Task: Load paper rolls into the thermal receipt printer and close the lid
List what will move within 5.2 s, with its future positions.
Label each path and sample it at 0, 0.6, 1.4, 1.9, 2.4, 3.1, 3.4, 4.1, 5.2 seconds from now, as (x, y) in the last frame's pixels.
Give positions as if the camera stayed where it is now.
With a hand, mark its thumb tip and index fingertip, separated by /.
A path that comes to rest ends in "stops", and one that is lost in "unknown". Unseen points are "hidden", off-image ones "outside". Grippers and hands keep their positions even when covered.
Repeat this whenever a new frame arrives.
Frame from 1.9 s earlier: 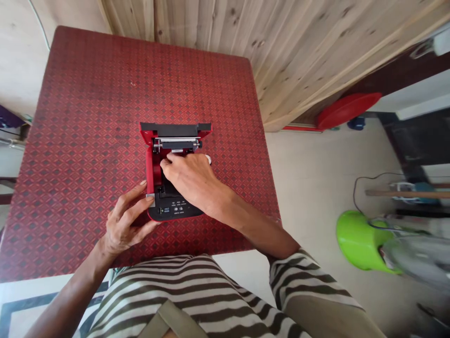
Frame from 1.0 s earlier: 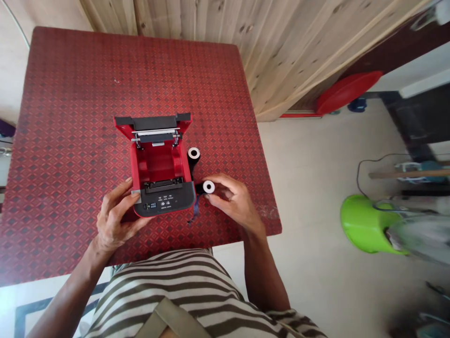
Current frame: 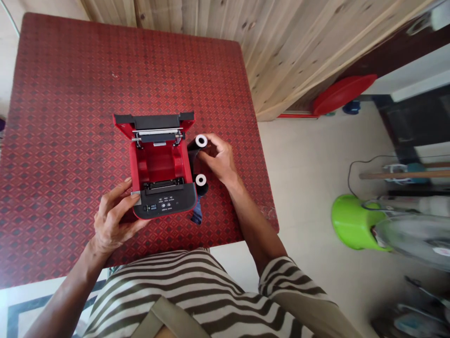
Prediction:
black paper roll with white ends: (199, 144) (250, 117) (157, 164) stops
left hand: (152, 210)/(138, 197) (153, 211)/(138, 197) (152, 215)/(139, 197) (153, 220)/(135, 196) unknown
right hand: (194, 154)/(192, 145) (233, 127)/(240, 108) (161, 160)/(157, 167) (156, 191)/(147, 178) (170, 196)/(165, 201) (168, 209)/(170, 208) (195, 186)/(193, 178) (206, 157)/(203, 163) (168, 167)/(163, 169)

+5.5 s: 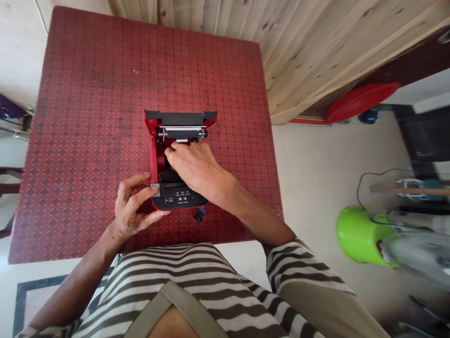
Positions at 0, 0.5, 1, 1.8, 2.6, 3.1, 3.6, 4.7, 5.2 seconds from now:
black paper roll with white ends: (212, 171) (212, 171) (212, 171) (244, 177) (201, 169) (180, 165) stops
black paper roll with white ends: (172, 160) (231, 144) (210, 147) (215, 148) stops
left hand: (169, 208)/(156, 190) (169, 208)/(156, 188) (170, 208)/(155, 188) (171, 209)/(156, 186) (170, 209)/(155, 188) (159, 215)/(143, 173) (168, 179)/(166, 129) (165, 209)/(155, 196) (167, 209)/(155, 194)
right hand: (174, 155)/(169, 160) (216, 157)/(221, 142) (207, 156)/(210, 143) (232, 186)/(230, 168) unknown

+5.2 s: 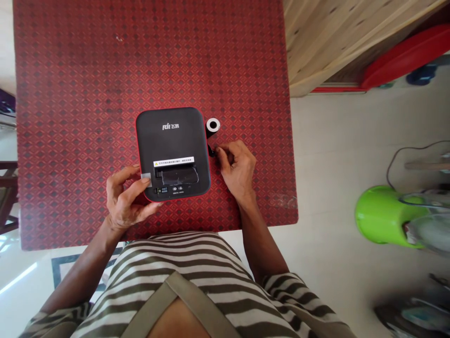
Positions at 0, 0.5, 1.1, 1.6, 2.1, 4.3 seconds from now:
red and black receipt printer with hinged lid: (173, 154) (173, 154) (171, 142) stops
black paper roll with white ends: (170, 151) (170, 151) (170, 151) (165, 149) (241, 160) (213, 174)
black paper roll with white ends: (212, 127) (212, 127) (212, 127) (212, 127) (212, 127) (239, 160)
right hand: (219, 148)/(216, 155) (219, 149)/(215, 155) (198, 145)/(188, 148) (165, 146)/(166, 153) (233, 173)/(232, 155) (217, 168)/(198, 136)

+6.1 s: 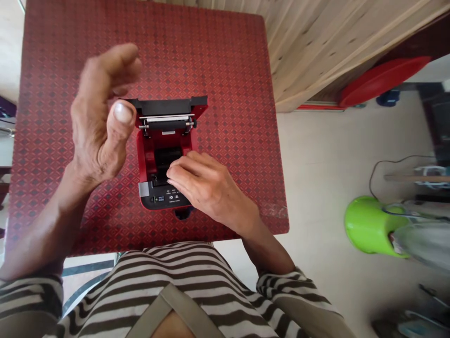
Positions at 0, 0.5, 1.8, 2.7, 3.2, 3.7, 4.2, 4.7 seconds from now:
black paper roll with white ends: (168, 157) (168, 157) (168, 157) (168, 157) (162, 154) (162, 155) (218, 140) (206, 140)
right hand: (173, 176)/(167, 181) (178, 192)/(174, 196) (209, 147)/(206, 148) (209, 147)/(205, 148) (170, 155)/(163, 160) (161, 145)/(152, 149) (210, 151)/(213, 138) (201, 149)/(201, 137)

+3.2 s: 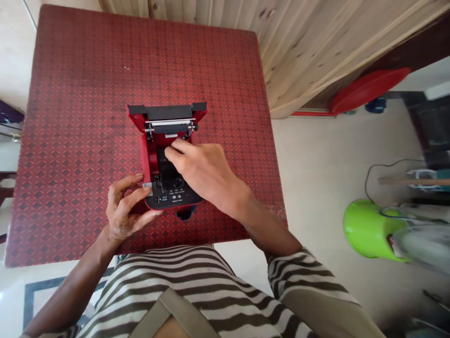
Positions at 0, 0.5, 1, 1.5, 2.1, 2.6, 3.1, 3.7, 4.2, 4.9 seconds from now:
black paper roll with white ends: (209, 186) (209, 186) (209, 186) (209, 186) (212, 183) (169, 164) (166, 160) (169, 157) stops
black paper roll with white ends: (166, 156) (165, 157) (220, 142) (207, 144) stops
left hand: (162, 207)/(149, 189) (163, 209)/(149, 189) (163, 208)/(150, 188) (162, 207)/(149, 188) (164, 207)/(149, 187) (165, 209)/(151, 188) (163, 208)/(149, 187) (163, 212)/(150, 189) (155, 147)/(119, 75) (177, 217)/(172, 174)
right hand: (174, 156)/(166, 162) (165, 148)/(155, 151) (212, 153)/(214, 141) (202, 152)/(202, 141) (206, 188)/(205, 180) (170, 159)/(161, 160) (169, 155)/(166, 163) (168, 187)/(161, 180) (181, 183)/(171, 182) (183, 194)/(173, 190)

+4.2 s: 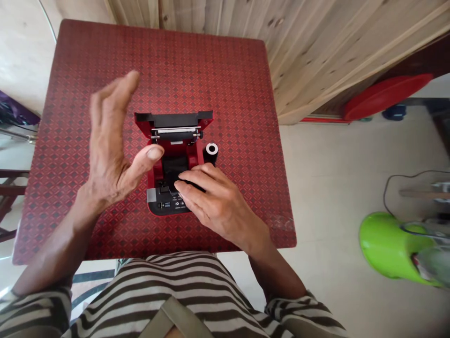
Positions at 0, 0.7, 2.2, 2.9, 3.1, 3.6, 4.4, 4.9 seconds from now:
black paper roll with white ends: (175, 164) (175, 164) (175, 164) (175, 164) (175, 164) (175, 164) (222, 174) (212, 184)
left hand: (159, 154)/(128, 85) (179, 224)/(176, 180) (163, 210)/(151, 194) (162, 209)/(149, 193) (163, 210)/(149, 192) (164, 208)/(148, 191) (165, 209)/(148, 187) (166, 208)/(147, 187)
right hand: (184, 190)/(175, 188) (186, 200)/(176, 196) (207, 195)/(202, 184) (226, 179)/(219, 173) (225, 178)/(219, 173) (181, 165)/(175, 168) (215, 183)/(211, 166) (211, 191)/(207, 183)

